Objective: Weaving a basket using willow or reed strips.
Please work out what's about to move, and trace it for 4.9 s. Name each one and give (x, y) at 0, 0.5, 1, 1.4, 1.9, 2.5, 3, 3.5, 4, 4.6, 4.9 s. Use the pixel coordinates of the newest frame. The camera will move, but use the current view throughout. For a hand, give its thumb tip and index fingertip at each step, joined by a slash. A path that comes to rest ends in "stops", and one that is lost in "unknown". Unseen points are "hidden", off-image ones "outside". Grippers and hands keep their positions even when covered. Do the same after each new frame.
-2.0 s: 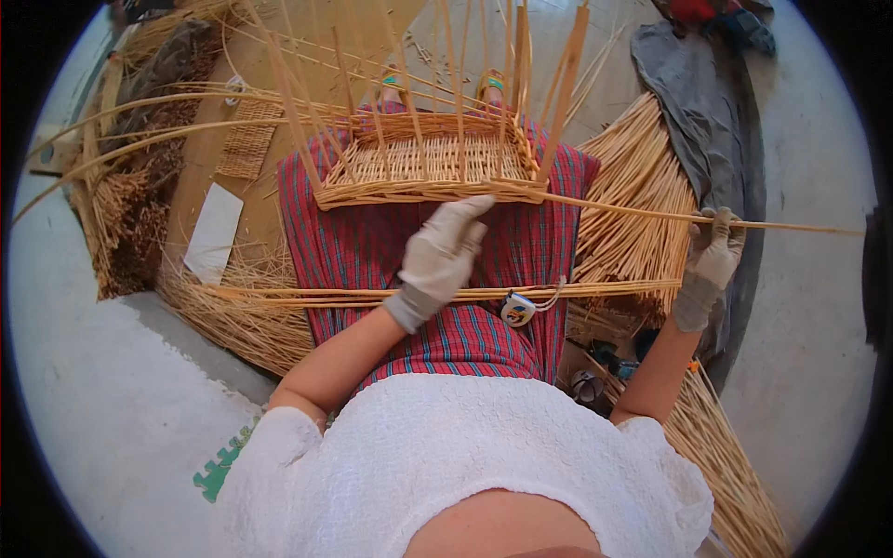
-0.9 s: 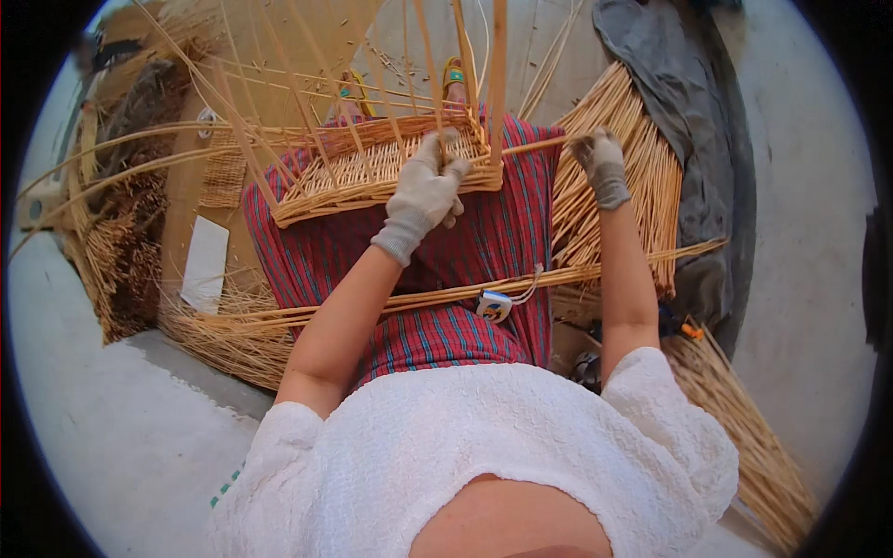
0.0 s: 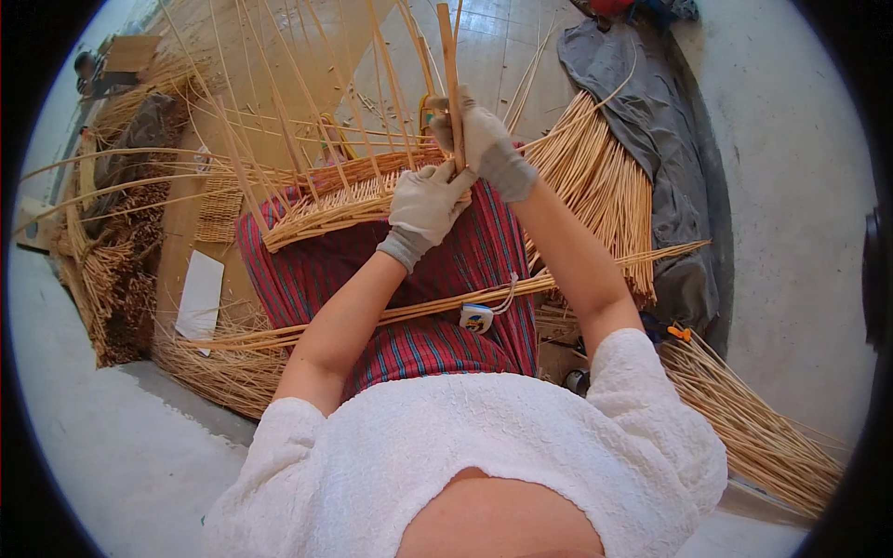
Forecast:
rectangular wicker basket: (356, 198) (357, 200) (360, 199) (361, 200) (357, 195) (369, 196) (368, 198) (378, 197) (368, 196) stops
long willow strip: (565, 126) (538, 135) (541, 142) (584, 171) (292, 259) (227, 179) (443, 40) hidden hidden hidden hidden
long willow strip: hidden hidden hidden hidden hidden hidden hidden hidden (417, 208) (470, 201) (536, 171)
long willow strip: hidden hidden hidden hidden hidden hidden hidden hidden (262, 299) (281, 279) (398, 252)
left hand: (464, 199)/(475, 165) (468, 205)/(468, 185) (451, 207)/(455, 153) (450, 208)/(459, 152) (442, 204)/(436, 184) (384, 190)/(377, 185) (442, 66)/(449, 75) (400, 263)/(403, 242) (364, 249)/(361, 247) (395, 271)/(405, 269) (374, 234)/(370, 236)
right hand: (460, 88)/(437, 104) (453, 88)/(440, 118) (565, 138)/(544, 135) (596, 168)/(564, 173) (444, 137)/(451, 127) (435, 204)/(460, 169) (445, 169)/(461, 165) (462, 162)/(471, 156) (421, 274)/(420, 262) (431, 225)/(425, 215) (524, 177)/(523, 173)

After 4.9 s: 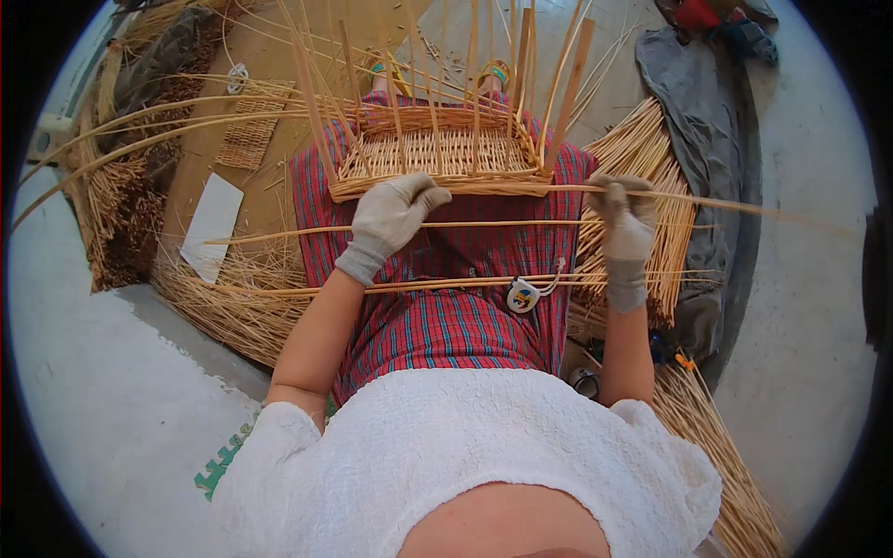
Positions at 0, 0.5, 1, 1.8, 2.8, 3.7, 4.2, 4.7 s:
rectangular wicker basket: (440, 153) (431, 149) (419, 157) (438, 159) (450, 150) (429, 152) (443, 155) (437, 150)
long willow strip: (642, 194) (660, 211) (481, 23) (626, 170) (669, 165) stops
long willow strip: (460, 223) (460, 223) (460, 223) (460, 223) (618, 189) (560, 60) (653, 170) (603, 97)
left hand: (439, 200)/(432, 199) (491, 172)/(485, 154) (477, 153)/(476, 169) (474, 186)/(456, 160) (404, 184)/(409, 128) (461, 162)/(459, 170) (467, 133)/(458, 124) (522, 156)/(515, 157)
right hand: (615, 187)/(614, 182) (632, 203)/(631, 198) (467, 42)/(471, 27) (574, 179)/(567, 179) (594, 178)/(595, 174) (538, 139)/(547, 111) (604, 165)/(607, 162) (580, 126)/(585, 112)

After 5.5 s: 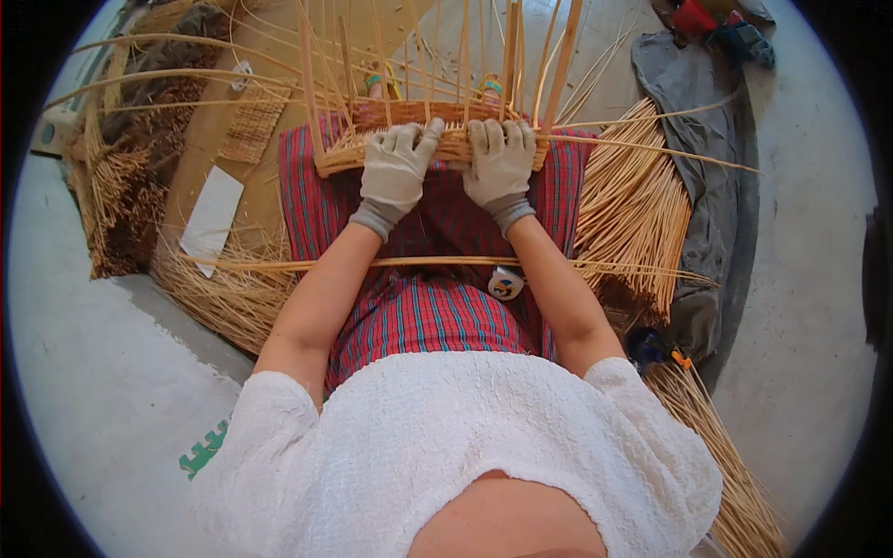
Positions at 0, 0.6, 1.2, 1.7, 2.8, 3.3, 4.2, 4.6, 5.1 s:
blue and white tape measure: (505, 283) (505, 283) (505, 283) (505, 283) (478, 130) (476, 14) (589, 65) (485, 267) (485, 267)
left hand: (421, 156)/(438, 121) (460, 163)/(468, 139) (398, 171)/(412, 139) (389, 176)/(407, 148) (386, 122)/(388, 114) (320, 30)/(325, 21) (274, 29)/(271, 19) (499, 168)/(525, 128) (503, 174)/(522, 118)
right hand: (462, 160)/(473, 126) (455, 94)/(453, 100) (550, 44)/(580, 24) (572, 38)/(545, 68) (493, 154)/(486, 129) (478, 12)/(495, 16) (584, 70)/(578, 31) (560, 154)/(557, 131) (609, 167)/(617, 167)

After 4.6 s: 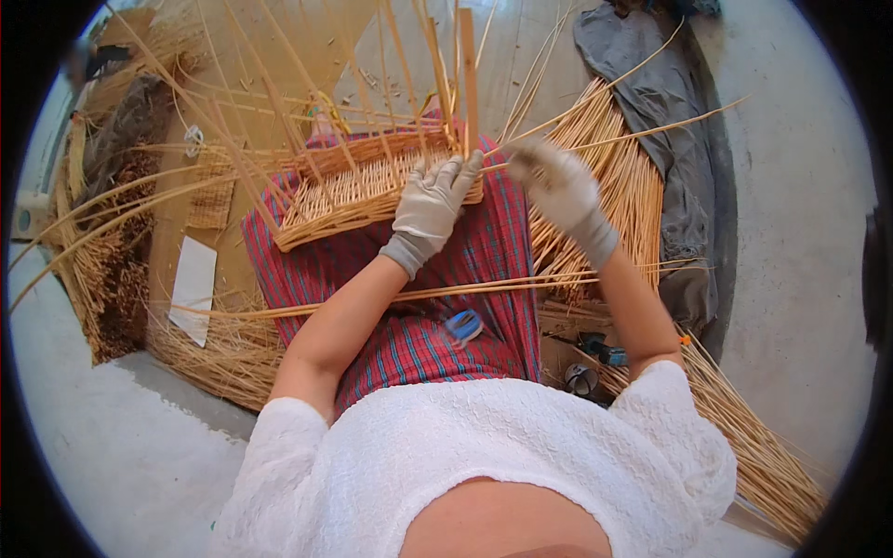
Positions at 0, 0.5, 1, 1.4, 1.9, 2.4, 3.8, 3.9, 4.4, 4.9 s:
long willow strip: (621, 138) (615, 165) (278, 220) (475, 49) hidden hidden hidden hidden hidden hidden
long willow strip: hidden hidden hidden hidden (362, 294) (398, 247) (336, 106) (317, 96) (483, 216) (418, 78)
left hand: (457, 198)/(476, 154) (464, 202)/(472, 142) (384, 164)/(399, 163) (475, 67)/(455, 72) (277, 274)/(278, 258) (326, 277)/(328, 272) (386, 196)/(384, 202) (379, 191)/(380, 200) (386, 185)/(378, 199) (438, 182)/(439, 191)
right hand: (516, 173)/(509, 150) (573, 174)/(582, 170) (469, 167)/(479, 141) (473, 159)/(492, 155) (479, 142)/(508, 122) (363, 282)/(348, 276) (381, 148)/(367, 100) (370, 120)/(338, 74) (432, 222)/(424, 221) (438, 96)/(438, 62)

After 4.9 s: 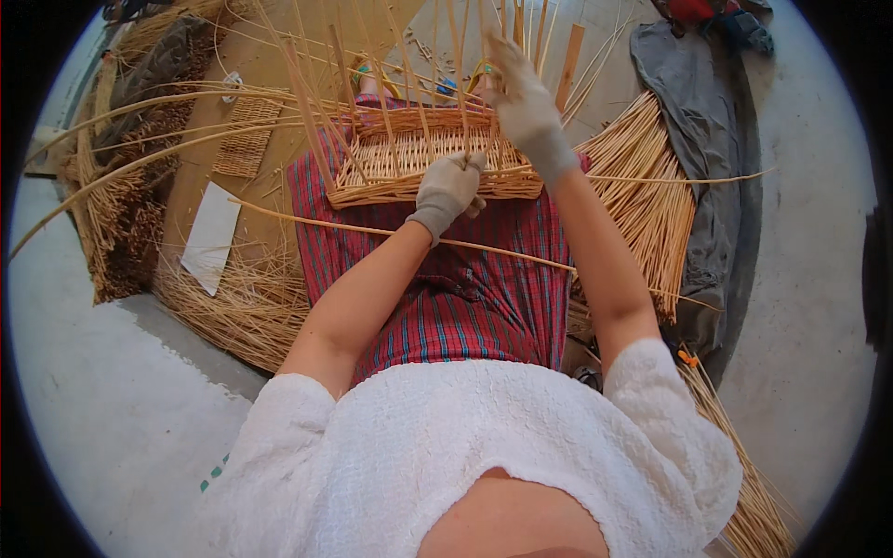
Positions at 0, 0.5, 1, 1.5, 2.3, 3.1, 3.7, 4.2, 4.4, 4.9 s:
rectangular wicker basket: (433, 156) (415, 157) (414, 157) (417, 152) (421, 152) (424, 153) (423, 155) (427, 152) (431, 157) (433, 157)
long willow strip: (500, 56) (648, 153) (667, 168) stops
long willow strip: (467, 246) (467, 246) (468, 198) (576, 190) (581, 153) (585, 129) (594, 115) (653, 141) (639, 123) (560, 67)
left hand: (484, 163)/(483, 171) (486, 137)/(460, 113) (326, 238)/(327, 232) (337, 195)/(335, 172) (389, 184)/(380, 148) (400, 163)/(394, 166) (453, 166)/(452, 175) (461, 151)/(453, 155) (454, 135)/(438, 120) (524, 154)/(515, 165)
right hand: (500, 78)/(506, 45) (561, 170)/(547, 162) (482, 196)/(468, 187) (512, 177)/(513, 179) (496, 158)/(499, 161) (491, 145)/(472, 149) (515, 140)/(522, 127) (569, 153)/(560, 142) (540, 169)/(546, 162) (549, 81)/(556, 43)

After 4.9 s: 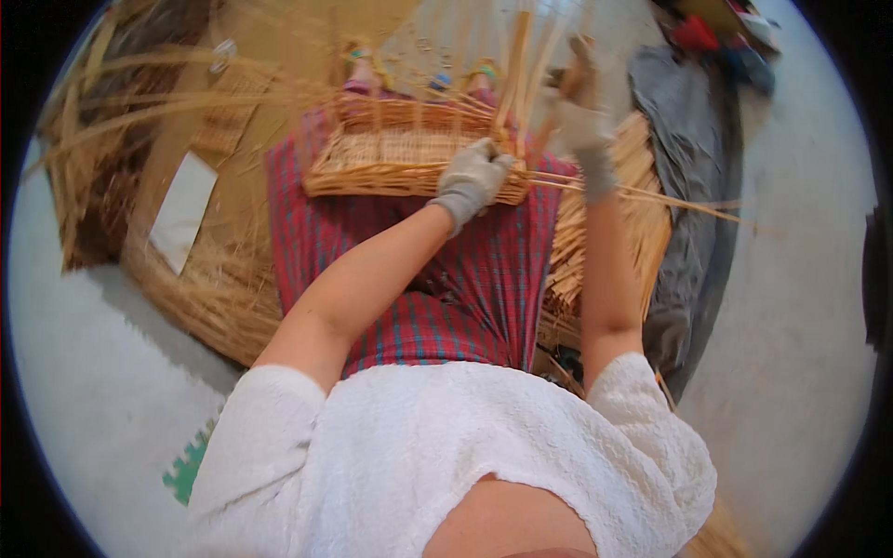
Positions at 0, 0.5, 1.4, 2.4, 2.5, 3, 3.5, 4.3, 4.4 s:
rectangular wicker basket: (416, 151) (378, 145) (423, 144) (432, 155) (434, 160) (423, 164) stops
long willow strip: (565, 77) (632, 129) (632, 129) hidden hidden hidden hidden hidden hidden
long willow strip: hidden hidden hidden hidden hidden hidden (579, 215) (559, 215) (558, 217)
left hand: (511, 158)/(500, 167) (319, 178)/(300, 136) (319, 157)/(322, 119) (302, 183)/(309, 174) (301, 181)/(310, 165) (279, 183)/(288, 169) (277, 186)/(261, 167) (440, 271)/(449, 271) (431, 270)/(441, 271)
right hand: (549, 88)/(563, 51) (444, 157)/(449, 125) (344, 152)/(333, 119) (327, 188)/(335, 144) (406, 219)/(400, 201) (552, 257)/(548, 257) (574, 246)/(559, 240) (540, 248)/(548, 241) (535, 249)/(540, 246)

